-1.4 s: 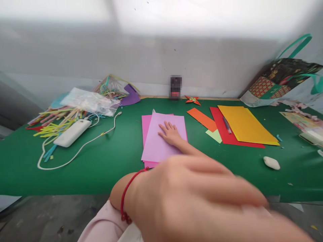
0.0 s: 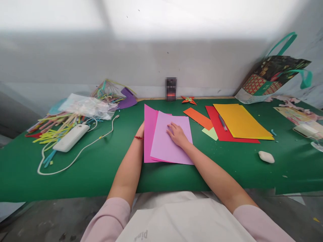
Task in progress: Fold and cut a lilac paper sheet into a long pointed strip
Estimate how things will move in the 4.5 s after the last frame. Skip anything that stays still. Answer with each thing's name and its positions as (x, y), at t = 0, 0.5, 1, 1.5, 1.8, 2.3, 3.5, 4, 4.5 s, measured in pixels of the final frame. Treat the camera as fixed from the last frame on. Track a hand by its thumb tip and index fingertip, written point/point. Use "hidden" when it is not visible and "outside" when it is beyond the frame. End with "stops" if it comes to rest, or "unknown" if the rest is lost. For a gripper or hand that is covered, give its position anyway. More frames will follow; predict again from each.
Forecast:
lilac paper sheet: (172, 137) (171, 138) (172, 135) (173, 132) (176, 130) (176, 128) (175, 137) (191, 145) (178, 159)
bright pink paper sheet: (154, 162) (156, 161) (153, 134) (155, 130) (165, 103) (162, 104) (129, 107) (168, 130) (173, 133)
magenta-purple paper sheet: (148, 135) (147, 135) (147, 134) (149, 115) (155, 118) (155, 110) (155, 129) (153, 142) (151, 156)
right hand: (167, 130)/(167, 126) (168, 130)/(167, 125) (184, 121)/(187, 117) (186, 121)/(187, 121) (189, 119)/(190, 119) (190, 118)/(191, 118) (186, 125)/(189, 121) (188, 123)/(192, 123) (187, 123)/(189, 125)

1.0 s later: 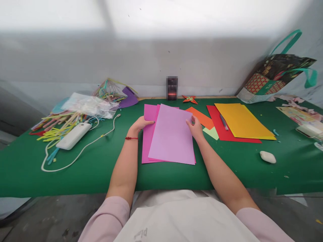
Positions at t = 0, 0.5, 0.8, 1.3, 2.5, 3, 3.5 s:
lilac paper sheet: (173, 134) (174, 131) (177, 129) (177, 128) (176, 136) (191, 144) (178, 158)
bright pink paper sheet: (154, 133) (156, 128) (166, 102) (163, 103) (130, 105) (168, 129) (174, 132)
magenta-purple paper sheet: (148, 133) (150, 114) (156, 117) (155, 109) (156, 128) (154, 141) (152, 154)
left hand: (156, 123)/(155, 119) (157, 118)/(155, 114) (148, 113)/(145, 108) (160, 114)/(162, 119) (118, 109)/(120, 115) (151, 116)/(151, 119) (156, 117)/(158, 121)
right hand: (184, 120)/(187, 116) (187, 120)/(188, 120) (190, 119)/(191, 119) (191, 117)/(191, 117) (187, 124)/(190, 121) (189, 122)/(192, 122) (187, 122)/(190, 124)

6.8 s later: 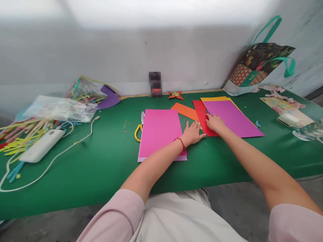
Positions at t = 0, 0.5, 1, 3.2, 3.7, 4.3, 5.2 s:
lilac paper sheet: (181, 158) (181, 158) (166, 158) (148, 163) (165, 165) (166, 169) (160, 184)
bright pink paper sheet: (161, 132) (161, 132) (159, 135) (144, 133) (158, 137) (160, 140) (163, 148)
scissors with yellow and red handles: (140, 127) (140, 127) (140, 127) hidden (201, 109) (213, 112) (205, 117)
left hand: (205, 133)/(201, 124) (179, 123)/(177, 114) (148, 121)/(145, 117) (139, 121)/(140, 120) (149, 125)/(147, 124) (153, 126)/(150, 125) (155, 125)/(156, 122)
right hand: (206, 119)/(206, 114) (187, 119)/(185, 116) (177, 120)/(177, 114) (172, 113)/(172, 113) (205, 111)/(206, 107) (216, 109)/(218, 111) unknown

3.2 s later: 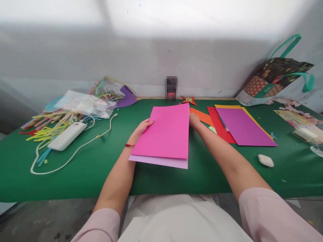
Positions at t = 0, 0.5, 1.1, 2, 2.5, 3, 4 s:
lilac paper sheet: (160, 162) (176, 166) (177, 171) (174, 184) (173, 194) (179, 163) (171, 140)
bright pink paper sheet: (165, 132) (175, 138) (178, 140) (185, 147) (187, 151) (177, 133) (219, 115)
scissors with yellow and red handles: hidden (218, 114) (230, 118) (246, 129) stops
left hand: (155, 121)/(156, 120) (163, 126)/(161, 125) (167, 127)/(164, 126) (172, 126)/(171, 123) (171, 125)/(171, 123) (164, 122)/(162, 120) (157, 124)/(157, 124)
right hand: (185, 117)/(185, 116) (219, 117)/(219, 114) (230, 117)/(231, 118) unknown

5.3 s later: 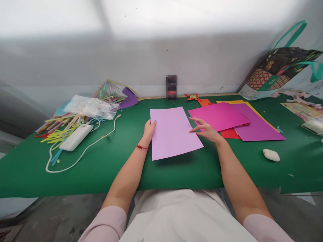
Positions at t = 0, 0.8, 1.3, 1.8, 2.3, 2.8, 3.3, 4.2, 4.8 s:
lilac paper sheet: (174, 132) (169, 117) (184, 103) (174, 113) (182, 124) (186, 119) (182, 112) (188, 111) (189, 110)
left hand: (156, 121)/(156, 122) (148, 109)/(151, 107) (167, 121)/(168, 120) (162, 123)/(162, 120) (171, 127)/(175, 129) (182, 136)/(180, 130) (176, 127)/(176, 125) (183, 137)/(180, 128) (183, 136)/(180, 133)
right hand: (192, 132)/(190, 132) (192, 123)/(189, 122) (203, 115)/(197, 114) (191, 128)/(189, 130) (190, 123)/(193, 127) (191, 116)/(192, 119) (188, 113)/(206, 103) (184, 119)/(189, 113) (186, 118)/(186, 117)

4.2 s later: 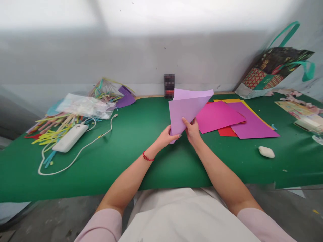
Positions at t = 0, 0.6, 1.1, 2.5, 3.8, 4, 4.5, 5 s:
lilac paper sheet: (186, 110) (187, 109) (190, 106) (195, 105) (199, 100) (201, 98) stops
left hand: (181, 136)/(178, 127) (181, 135)/(178, 132) (185, 137)/(183, 135) (185, 139)/(184, 139) (181, 130)/(182, 135) (183, 133)/(183, 134) (183, 130)/(186, 134) (183, 130)/(187, 132)
right hand: (182, 118)/(187, 112) (184, 117)/(184, 115) (186, 116)/(187, 115) (192, 113)/(192, 113) (180, 121)/(180, 118) (180, 119)/(181, 118) (183, 118)/(184, 116) (184, 117)/(184, 116)

